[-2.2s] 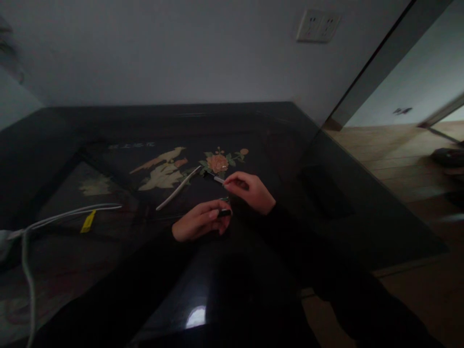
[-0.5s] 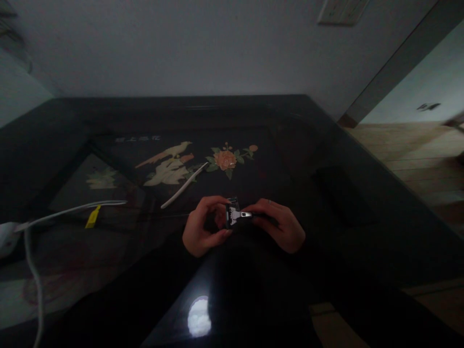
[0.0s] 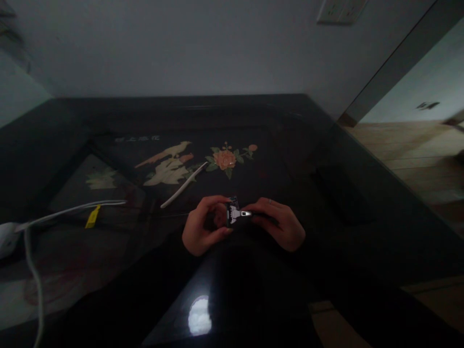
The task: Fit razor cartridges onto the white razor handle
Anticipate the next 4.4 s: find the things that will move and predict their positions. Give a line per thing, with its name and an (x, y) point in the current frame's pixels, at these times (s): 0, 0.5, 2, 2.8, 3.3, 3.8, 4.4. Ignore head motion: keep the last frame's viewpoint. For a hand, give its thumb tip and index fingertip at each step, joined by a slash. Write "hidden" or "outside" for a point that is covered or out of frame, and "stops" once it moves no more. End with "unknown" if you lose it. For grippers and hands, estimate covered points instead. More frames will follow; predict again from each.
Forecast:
black and silver razor handle: (252, 215) (253, 215) (253, 214) (255, 210) (254, 210) (249, 210) (244, 221)
dark razor cartridge: (229, 215) (230, 215) (230, 215) (232, 211) (230, 211) (228, 206) (224, 202)
left hand: (233, 227)/(228, 202) (235, 228)/(231, 203) (235, 226)/(230, 207) (234, 221)/(233, 202) (234, 220)/(232, 200) (230, 212)/(226, 202) (226, 205)/(223, 197)
right hand: (252, 217)/(240, 212) (254, 216)/(239, 210) (252, 217)/(245, 212) (254, 213)/(246, 206) (254, 212)/(247, 208) (249, 214)/(244, 206) (240, 225)/(235, 216)

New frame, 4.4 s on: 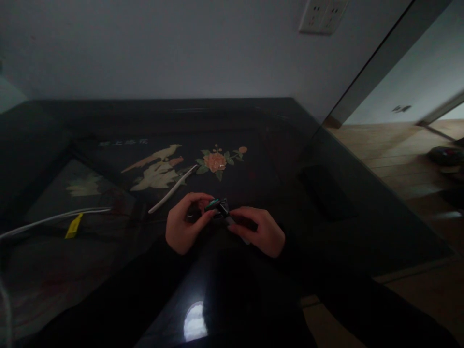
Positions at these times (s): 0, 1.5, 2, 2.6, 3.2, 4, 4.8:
white razor handle: (173, 190) (173, 190) (173, 190) (178, 185) (176, 185) (242, 189) (241, 194)
black and silver razor handle: (233, 222) (260, 185) (262, 185) (263, 191) (265, 190) (268, 188) (266, 192)
left hand: (214, 208)/(211, 199) (217, 209)/(219, 203) (219, 211)/(222, 203) (185, 187)/(186, 182) (178, 187)/(175, 189) (243, 185)/(242, 185) (244, 194)/(240, 189)
right hand: (228, 227)/(224, 218) (259, 183)/(261, 182) (262, 187)/(262, 184) (263, 187)/(264, 185) (259, 186)/(257, 189) (263, 190)/(263, 188) (260, 194)/(260, 192)

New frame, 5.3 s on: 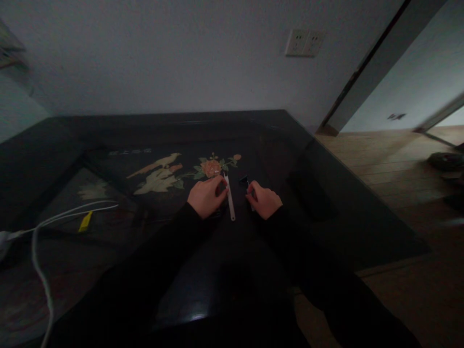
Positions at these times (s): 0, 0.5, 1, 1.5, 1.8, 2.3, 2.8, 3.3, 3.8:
white razor handle: (230, 197) (221, 184) stops
black and silver razor handle: (249, 192) (245, 192) (239, 192) stops
left hand: (226, 190)/(225, 187) (205, 204)/(207, 203) (206, 207)/(207, 202) (206, 207)/(208, 204) (207, 206)/(209, 204) (208, 206)/(205, 193) (211, 210)/(207, 199) (200, 207)/(215, 211) (203, 204)/(215, 208)
right hand: (248, 196)/(248, 193) (229, 194)/(228, 197) (216, 205)/(214, 202) (215, 206)/(213, 203) (211, 205)/(213, 204) (210, 198)/(213, 203) (212, 199)/(213, 205) (210, 204)/(212, 205) (211, 204)/(216, 207)

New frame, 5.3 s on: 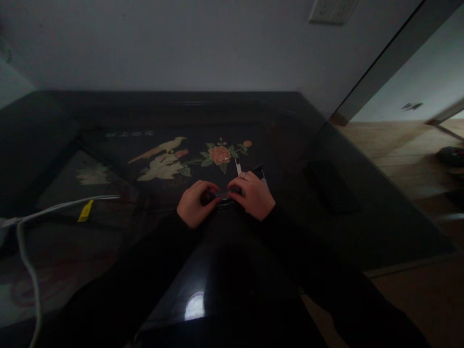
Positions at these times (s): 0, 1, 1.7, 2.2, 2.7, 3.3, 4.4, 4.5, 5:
bunch of razor cartridges: (225, 201) (223, 200) (224, 201) (226, 200) (225, 200) (225, 203) (289, 181) stops
left hand: (218, 199)/(219, 191) (217, 196)/(220, 193) (220, 199)/(223, 192) (220, 200)/(223, 193) (220, 198)/(221, 192) (219, 213)/(220, 197) (246, 219)/(257, 199) (245, 218)/(256, 198) (243, 215)/(255, 200)
right hand: (227, 195)/(228, 189) (224, 200)/(225, 199) (225, 199)/(226, 198) (226, 199)/(229, 192) (227, 197)/(229, 191) (227, 215)/(228, 192) (289, 191)/(286, 176) stops

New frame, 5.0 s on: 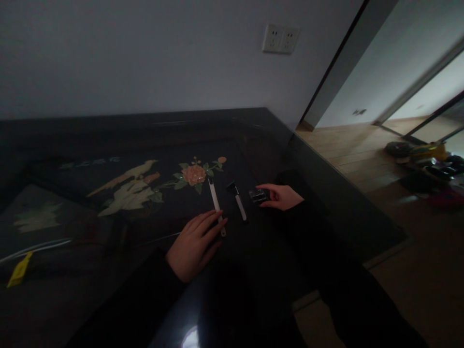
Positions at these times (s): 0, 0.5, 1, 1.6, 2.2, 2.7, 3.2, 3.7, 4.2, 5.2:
white razor handle: (217, 204) (217, 204) (217, 204) (217, 204) (217, 204) (217, 204) (217, 204) (217, 204) (212, 218) (109, 230)
left hand: (218, 240)/(229, 221) (215, 239)/(226, 220) (206, 261)/(183, 275) (206, 275)/(185, 284) (202, 284)/(186, 286) (208, 278)/(186, 284) (208, 278)/(189, 285) (211, 269)/(190, 280) (213, 217)/(208, 225) (128, 226)/(123, 227)
right hand: (262, 205)/(256, 189) (262, 196)/(261, 177) (208, 266)/(232, 267) (221, 274)/(238, 267) (231, 286)/(243, 273) (317, 202)/(323, 198) unknown

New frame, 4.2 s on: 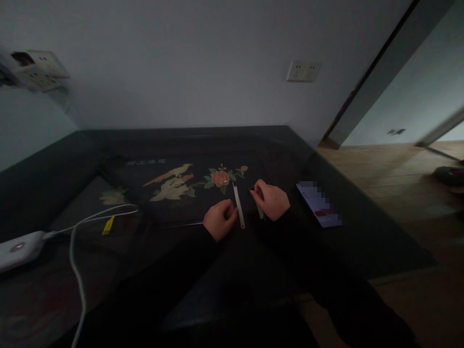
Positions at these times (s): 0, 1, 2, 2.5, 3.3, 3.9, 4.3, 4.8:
white razor handle: (239, 206) (170, 205) (173, 212) (177, 200) stops
black and silver razor handle: (258, 204) (250, 201) (199, 210) (200, 206) stops
bunch of razor cartridges: (274, 200) (274, 200) (274, 200) (275, 200) (220, 208) stops
left hand: (236, 210)/(232, 216) (174, 208)/(170, 209) (178, 211)/(174, 214) (191, 216)/(189, 217) (201, 227)/(206, 219) stops
right hand: (252, 193)/(255, 195) (250, 201)/(247, 201) (199, 205)/(198, 203) (276, 211)/(272, 192) (214, 216)/(218, 203) (215, 219)/(218, 203) (218, 217)/(218, 203) (217, 215)/(217, 201)

